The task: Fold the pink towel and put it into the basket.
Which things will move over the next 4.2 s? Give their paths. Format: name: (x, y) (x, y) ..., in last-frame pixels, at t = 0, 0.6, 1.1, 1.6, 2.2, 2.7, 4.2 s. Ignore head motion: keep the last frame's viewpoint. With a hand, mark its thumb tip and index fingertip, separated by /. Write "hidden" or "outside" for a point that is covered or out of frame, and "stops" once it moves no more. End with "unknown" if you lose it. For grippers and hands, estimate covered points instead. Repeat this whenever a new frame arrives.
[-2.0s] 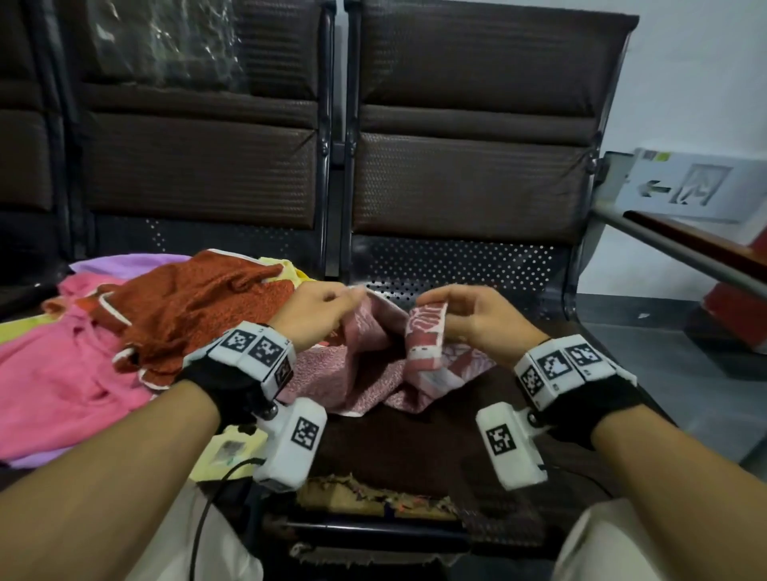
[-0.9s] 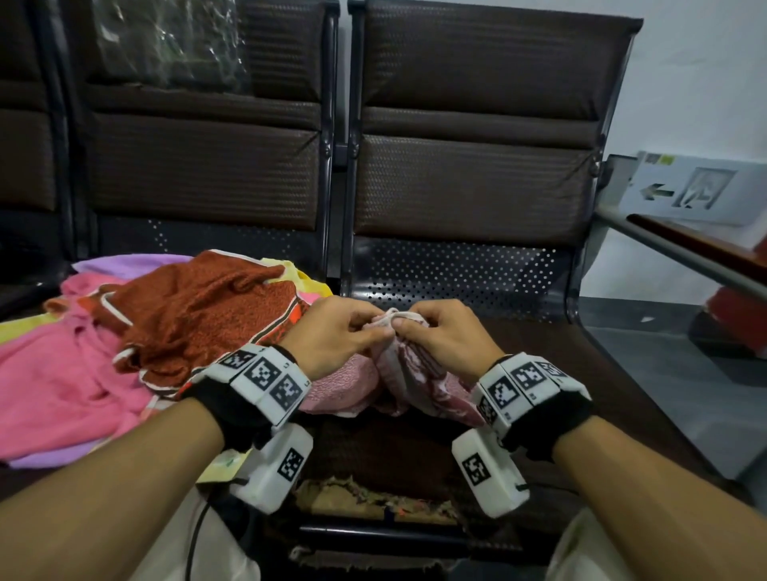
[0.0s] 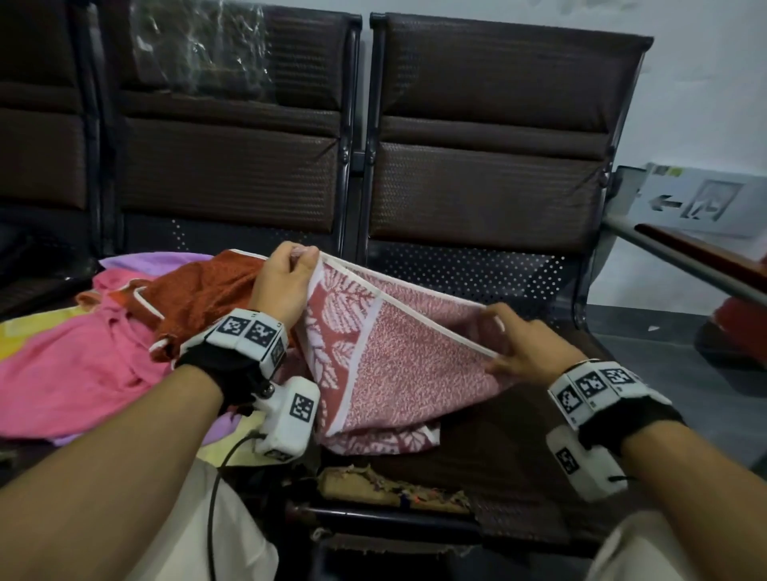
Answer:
pink leaf-patterned towel: (395, 365) (426, 333) (444, 316) (437, 408) (426, 425) (424, 432) (459, 269)
left hand: (312, 246)/(313, 262) (329, 235)/(325, 248) (273, 111)/(278, 124) (353, 280)/(355, 294) (407, 300)/(412, 295) (409, 321)/(423, 308) (386, 199)/(400, 194)
right hand: (484, 368)/(485, 316) (555, 273)/(560, 288) (618, 158)/(626, 164) (502, 311)/(500, 306) (425, 319)/(438, 334) (414, 316)/(427, 320) (514, 224)/(536, 214)

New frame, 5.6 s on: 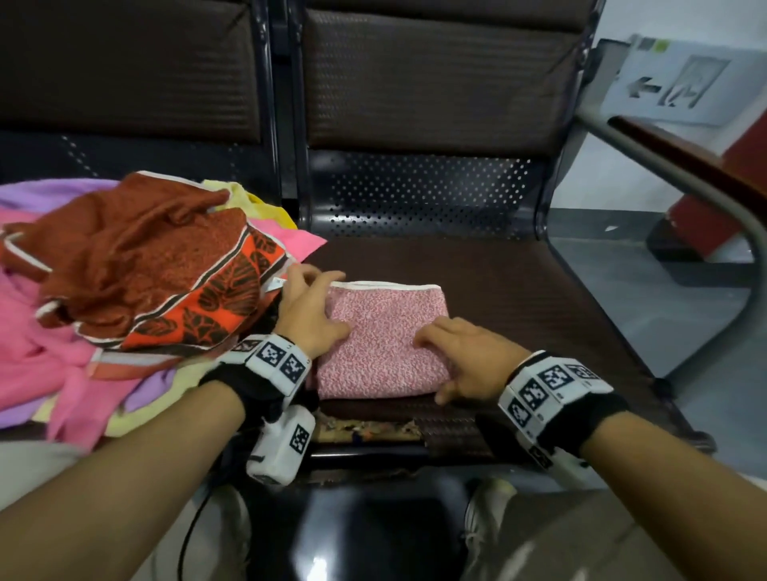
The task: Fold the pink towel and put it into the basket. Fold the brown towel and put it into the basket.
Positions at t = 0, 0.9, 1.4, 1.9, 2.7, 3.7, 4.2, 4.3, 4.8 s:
pink leaf-patterned towel: (383, 340) (389, 323) (390, 291) outside outside outside hidden hidden hidden
brown leaf-patterned towel: (150, 264) (150, 264) (150, 264) (150, 264) (150, 264) (150, 264) (150, 264) (150, 264) (104, 240)
left hand: (354, 321)/(342, 274) (356, 317)/(350, 301) (397, 311)/(400, 248) (657, 316)/(639, 301) outside (700, 334)/(697, 346) (211, 304)/(216, 294) (185, 328)/(194, 311) (176, 302)/(182, 302)
right hand: (435, 397)/(414, 342) (418, 293)/(448, 301) (419, 239)/(435, 235) outside outside (719, 379)/(701, 374) (299, 263)/(299, 259) (258, 275)/(262, 269) (210, 307)/(210, 298)

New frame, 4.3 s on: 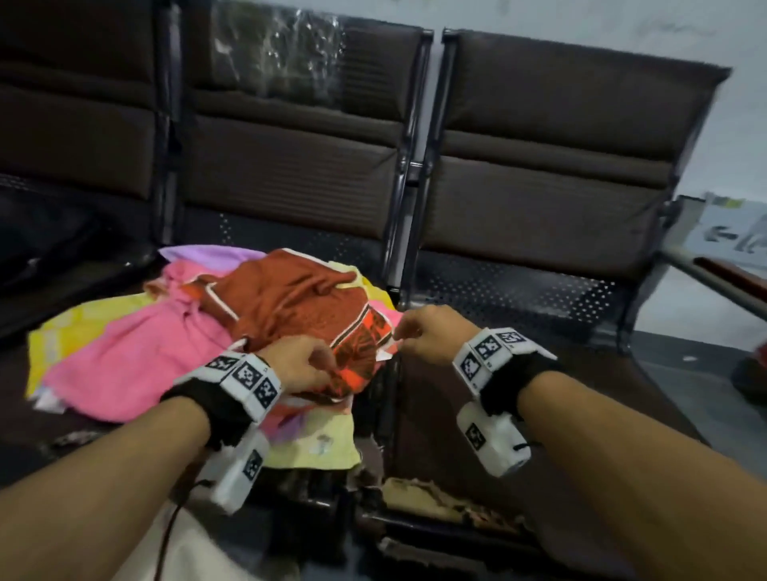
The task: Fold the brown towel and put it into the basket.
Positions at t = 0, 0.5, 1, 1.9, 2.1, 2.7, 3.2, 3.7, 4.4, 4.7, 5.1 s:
brown leaf-patterned towel: (294, 305) (293, 301) (346, 310) (310, 317) (311, 314) (338, 316) (435, 334) (445, 344) (442, 365) (423, 366) (442, 356)
left hand: (329, 379)/(335, 367) (323, 356)/(327, 357) (414, 358)/(414, 352) (477, 312)/(477, 335) (484, 335)/(478, 327) (492, 320)/(469, 347) (449, 326)/(453, 322) (500, 346)/(487, 362) (462, 393)/(428, 397) (476, 361)/(470, 378) (468, 357)/(463, 351)
right hand: (399, 345)/(398, 341) (348, 365)/(347, 358) (525, 324)/(524, 329) (465, 387)/(479, 355) (492, 363)/(486, 362) (525, 342)/(512, 335) (617, 285)/(592, 305) (560, 325)/(567, 327) (538, 410)/(539, 412) (500, 354)/(489, 341) (532, 302)/(524, 334)

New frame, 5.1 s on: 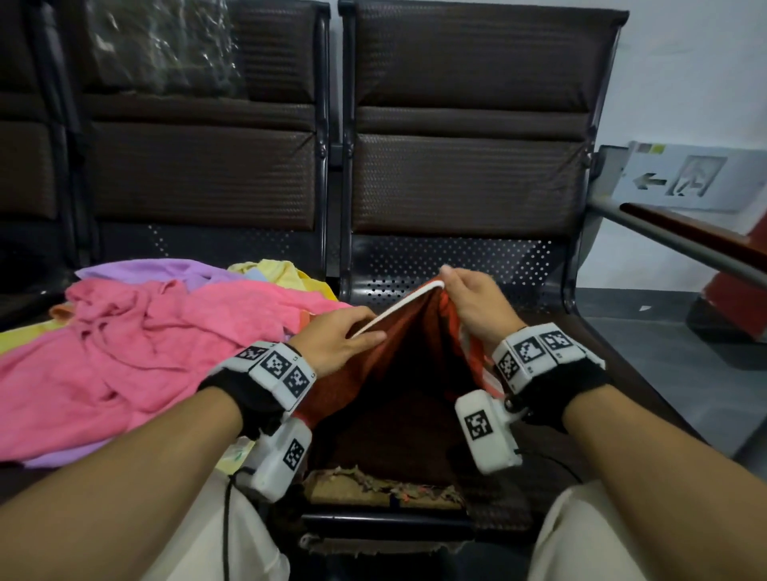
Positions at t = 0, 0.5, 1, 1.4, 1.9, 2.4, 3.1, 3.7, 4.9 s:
brown leaf-patterned towel: (405, 341) (423, 328) (388, 332) (386, 340) (389, 342) (377, 357) (368, 379) (401, 331) (417, 402)
left hand: (382, 333)/(382, 327) (384, 301)/(367, 324) (344, 275)/(354, 283) (376, 292)/(381, 292) (379, 296)/(387, 294) (282, 261)/(300, 267) (247, 286)/(251, 284) (264, 222)/(276, 219) (327, 282)/(346, 272)
right hand: (440, 265)/(439, 300) (509, 273)/(501, 298) (429, 317)/(424, 302) (382, 303)/(395, 303) (383, 291)/(398, 302) (423, 349)/(466, 350) (474, 356)/(471, 344) (509, 242)/(507, 234) (473, 286)/(471, 287)

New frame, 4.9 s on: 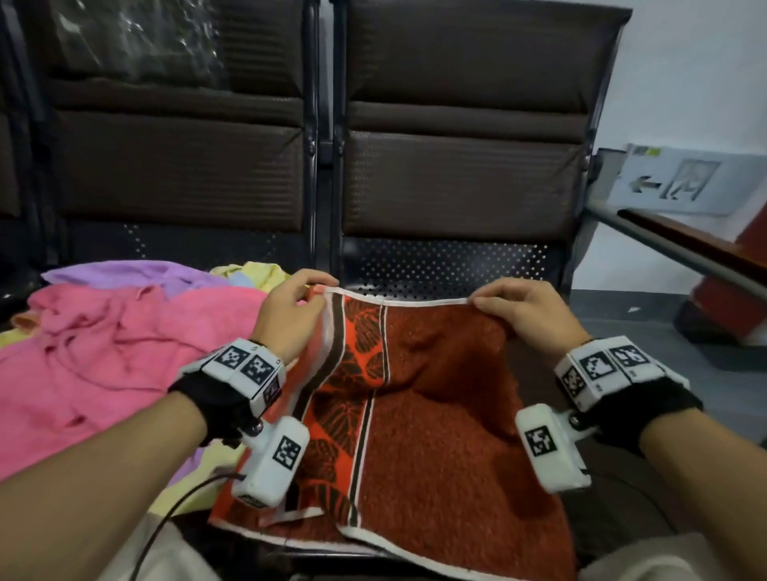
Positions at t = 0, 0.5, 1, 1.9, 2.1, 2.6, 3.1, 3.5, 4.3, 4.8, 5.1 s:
brown leaf-patterned towel: (413, 425) (394, 463) (410, 477) (378, 470) (374, 484) (406, 409) (650, 340) outside (494, 458) (489, 457) (471, 447)
left hand: (317, 295)/(338, 285) (346, 313)/(362, 303) (375, 334)/(393, 328) (342, 316)/(364, 293) (330, 308)/(351, 294) (323, 162)/(343, 146) (387, 223)/(402, 220) (426, 444)/(442, 443) (429, 410)/(424, 362) (446, 494)/(452, 446) (413, 417)/(419, 419)
right hand: (473, 301)/(471, 303) (401, 344)/(410, 345) (383, 342)/(393, 348) (441, 343)/(436, 315) (438, 346)/(450, 332) (475, 168)/(481, 170) (540, 269)/(565, 261) (547, 478)/(569, 480) (491, 428)/(501, 418) (516, 473)/(494, 444) (493, 433)/(492, 422)

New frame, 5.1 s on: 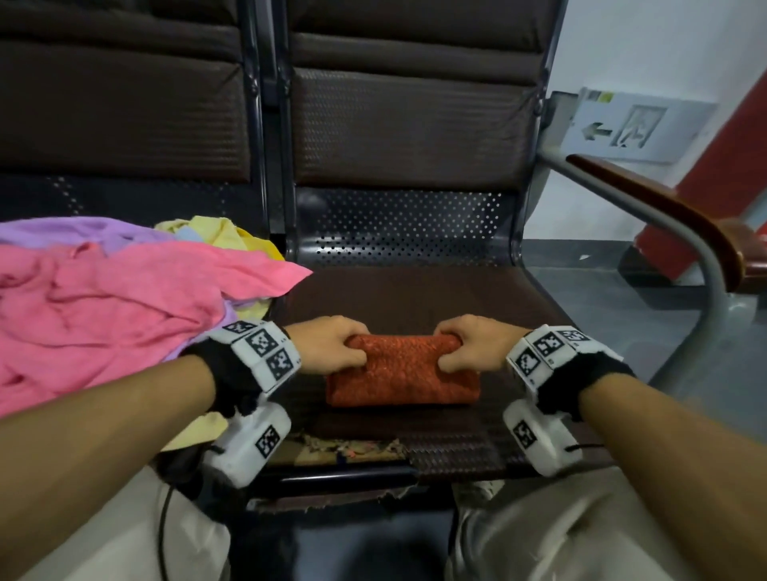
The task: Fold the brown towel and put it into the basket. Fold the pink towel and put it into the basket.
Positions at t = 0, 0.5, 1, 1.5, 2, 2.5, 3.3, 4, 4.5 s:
brown leaf-patterned towel: (403, 370) (389, 347) (350, 324) hidden outside outside outside hidden hidden
plain bright pink towel: (108, 309) (108, 309) (108, 309) (108, 309) (108, 309) (108, 309) (108, 309) (108, 309) (61, 331)
left hand: (363, 356)/(367, 357) (360, 339)/(360, 328) (424, 304)/(417, 232) (655, 318)/(648, 303) outside outside (465, 254)/(476, 265) (156, 351)/(147, 335) (206, 268)/(201, 279)
right hand: (437, 366)/(436, 356) (420, 339)/(455, 357) (424, 252)/(436, 230) outside outside outside (519, 306)/(509, 307) (203, 329)/(202, 302) (238, 252)/(238, 256)

